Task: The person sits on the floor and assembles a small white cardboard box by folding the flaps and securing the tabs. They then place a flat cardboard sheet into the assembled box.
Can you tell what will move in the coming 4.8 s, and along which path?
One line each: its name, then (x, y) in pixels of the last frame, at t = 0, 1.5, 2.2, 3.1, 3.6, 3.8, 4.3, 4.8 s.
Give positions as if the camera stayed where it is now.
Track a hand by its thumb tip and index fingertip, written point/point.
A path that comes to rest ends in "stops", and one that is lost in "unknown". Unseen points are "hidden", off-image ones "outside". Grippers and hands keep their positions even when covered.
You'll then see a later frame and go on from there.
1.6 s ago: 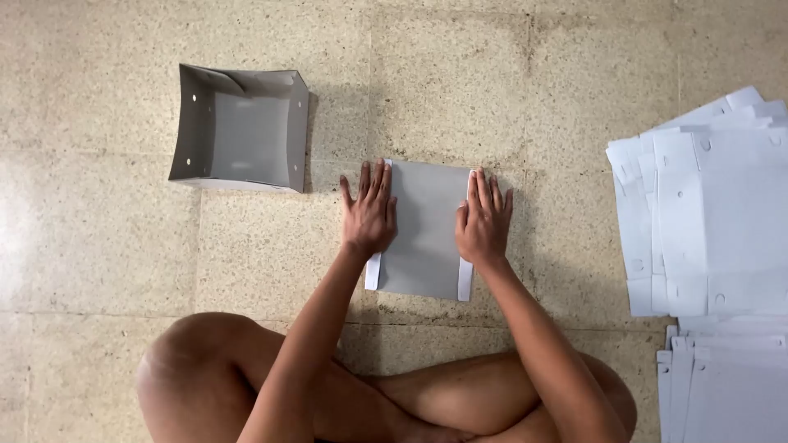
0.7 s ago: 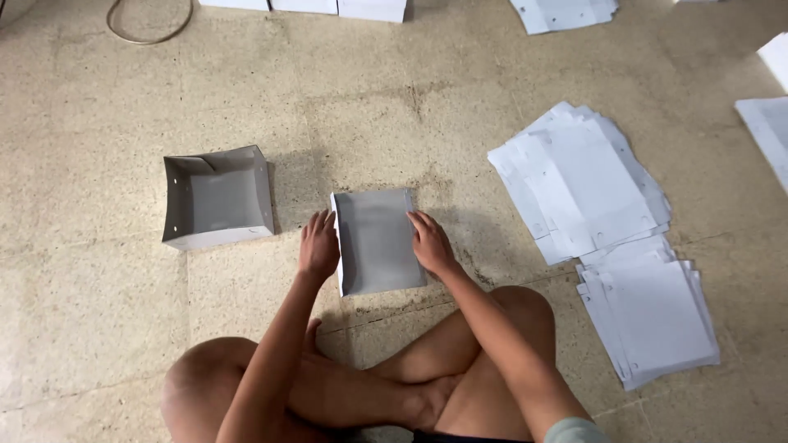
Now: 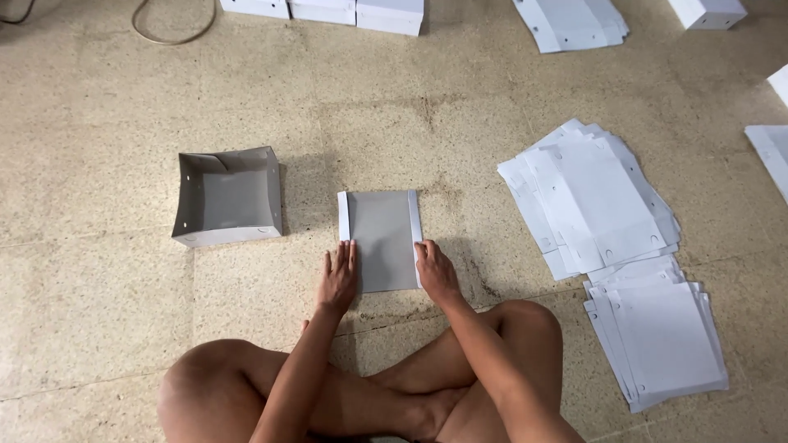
left hand: (350, 272)/(355, 243) (331, 309)/(343, 286) (335, 292)/(343, 289) (359, 300)/(354, 288) (356, 298)/(357, 290) (355, 293)/(358, 290) (349, 289)/(342, 268) (351, 291)/(349, 271)
right hand: (421, 258)/(417, 245) (441, 289)/(433, 288) (434, 280)/(435, 281) (435, 302)/(431, 276) (433, 298)/(429, 272) (432, 292)/(434, 265) (428, 282)/(433, 256) (428, 284)/(433, 269)

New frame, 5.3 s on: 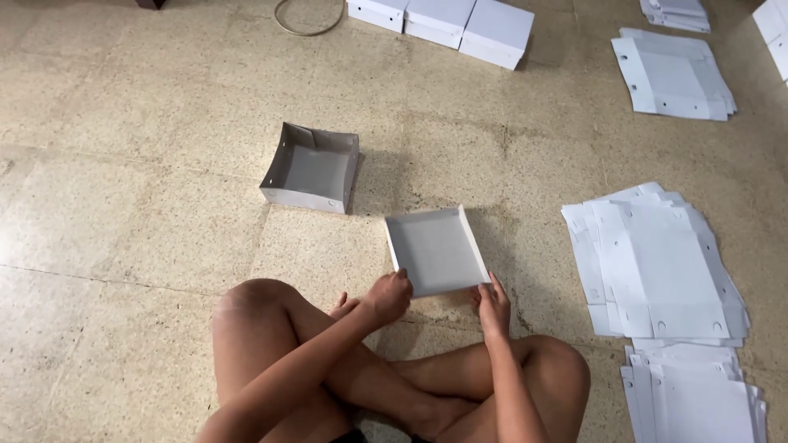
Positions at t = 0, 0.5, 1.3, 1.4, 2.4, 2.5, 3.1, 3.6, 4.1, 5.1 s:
shallow grey-and-white cardboard box lid: (436, 252) (431, 258) (411, 249) stops
left hand: (405, 298)/(405, 295) (431, 326)/(433, 322) (429, 309)/(428, 306) (428, 306)/(427, 306) (428, 299)/(430, 298) stops
right hand: (474, 283)/(484, 271) (441, 311)/(443, 299) (441, 297)/(442, 291) (436, 299)/(437, 291) (434, 299)/(429, 301) (433, 298)/(429, 300) (436, 301)/(430, 303) stops

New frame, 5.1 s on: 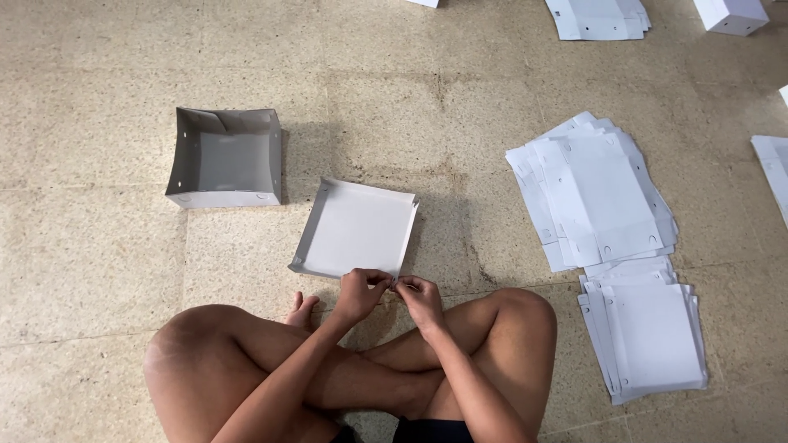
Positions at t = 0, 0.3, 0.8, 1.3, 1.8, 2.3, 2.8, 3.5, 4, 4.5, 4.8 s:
shallow grey-and-white cardboard box lid: (356, 230) (354, 229) (346, 228) (355, 230) (360, 228) (388, 215) (362, 200) (400, 219) (404, 220) (398, 220) (385, 231)
left hand: (386, 279)/(392, 277) (385, 276)/(389, 276) (382, 276)/(387, 273) (380, 275)/(390, 271) (388, 276)/(390, 277) (382, 272)/(384, 273) (324, 242)/(320, 220) (360, 239)/(343, 222) (365, 241)/(357, 227) (363, 261)/(354, 250) (405, 282)/(416, 272)
right hand: (396, 284)/(392, 285) (394, 284)/(391, 283) (387, 290)/(384, 277) (384, 292)/(396, 267) (386, 291)/(395, 267) (386, 294)/(403, 263) (437, 269)/(460, 243) (449, 252)/(457, 235) (456, 250)/(459, 236) (443, 253)/(441, 240) (410, 284)/(409, 270)

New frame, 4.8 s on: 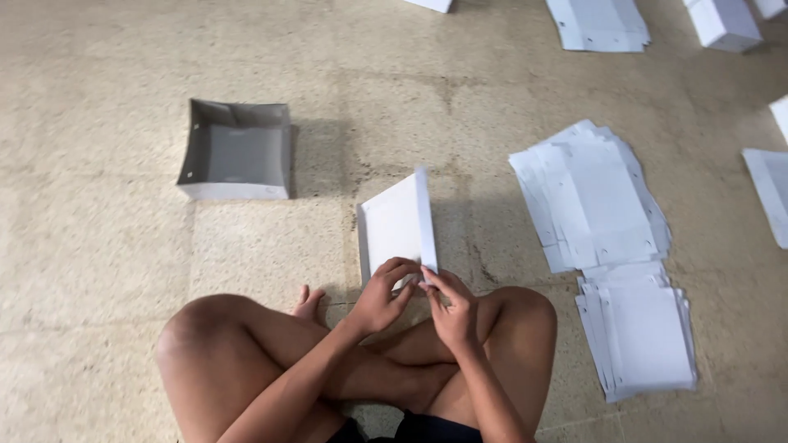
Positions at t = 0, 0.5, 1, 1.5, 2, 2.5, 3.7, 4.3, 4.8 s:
shallow grey-and-white cardboard box lid: (396, 228) (384, 228) (374, 230) (366, 231) (365, 234) (354, 237) (349, 246) (345, 252) (349, 246)
left hand: (415, 279)/(425, 269) (419, 272)/(425, 273) (420, 272)/(426, 270) (415, 270)/(421, 266) (415, 271)/(422, 266) (412, 267)/(415, 264) (409, 270)/(410, 272) (409, 271)/(411, 268) (407, 271)/(405, 265)

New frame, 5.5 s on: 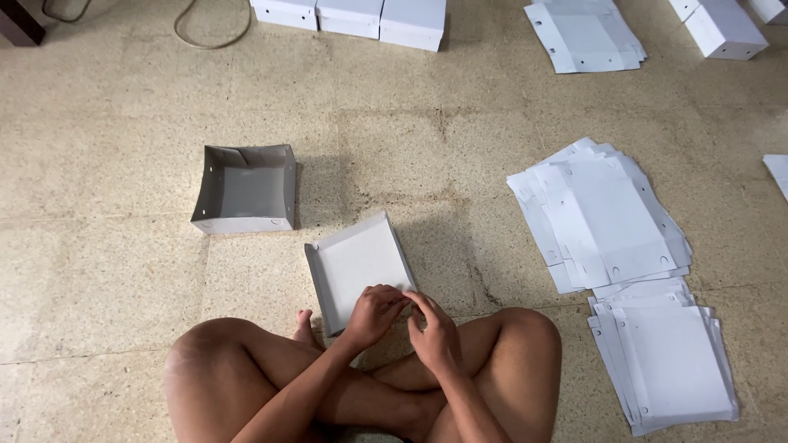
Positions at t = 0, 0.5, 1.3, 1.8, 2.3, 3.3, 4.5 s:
shallow grey-and-white cardboard box lid: (359, 271) (371, 288) (400, 236) (389, 247) (390, 252) (387, 251) (386, 276)
left hand: (405, 303)/(409, 299) (409, 334)/(404, 331) (360, 302)/(356, 284) (343, 288)/(351, 280) (343, 296)/(350, 296) (343, 290)/(353, 290) (344, 271)/(331, 255)
right hand: (414, 316)/(405, 291) (411, 328)/(416, 336) (421, 287)/(425, 293) (418, 293)/(419, 293) (424, 300)/(424, 297) (421, 300)/(422, 298) (431, 289)/(432, 259)

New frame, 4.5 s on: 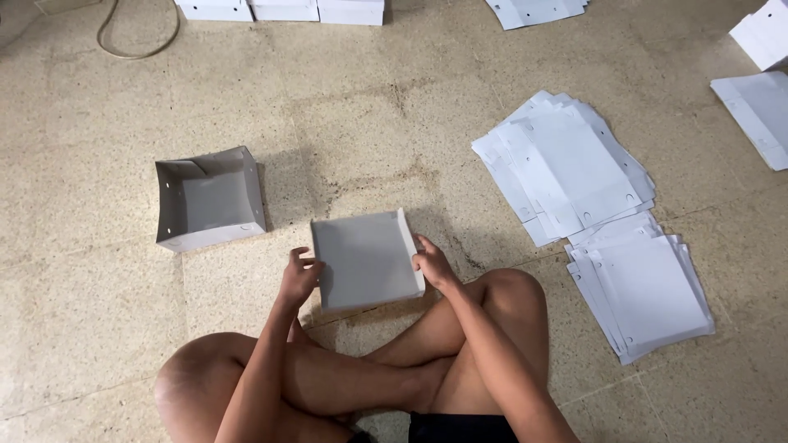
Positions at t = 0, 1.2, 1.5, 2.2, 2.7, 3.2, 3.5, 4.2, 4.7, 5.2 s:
shallow grey-and-white cardboard box lid: (366, 260) (370, 280) (369, 284) (371, 283) (371, 280) (381, 274) (379, 278) (374, 297) (395, 301) (386, 306)
left hand: (322, 263)/(307, 250) (314, 244)/(312, 246) (311, 248)/(314, 251) (322, 243)/(318, 247) (319, 243)/(314, 243) (313, 249)/(320, 237) (320, 249)/(324, 242) (305, 258)/(313, 253) (315, 258)/(336, 264) (323, 249)/(337, 256)
right hand: (412, 265)/(409, 235) (408, 226)/(408, 221) (407, 230)/(405, 226) (408, 235)/(408, 233) (403, 232)/(404, 227) (406, 224)/(406, 221) (407, 233)/(420, 237) (399, 241)/(390, 248) (438, 302)/(432, 298) (423, 243)/(414, 239)

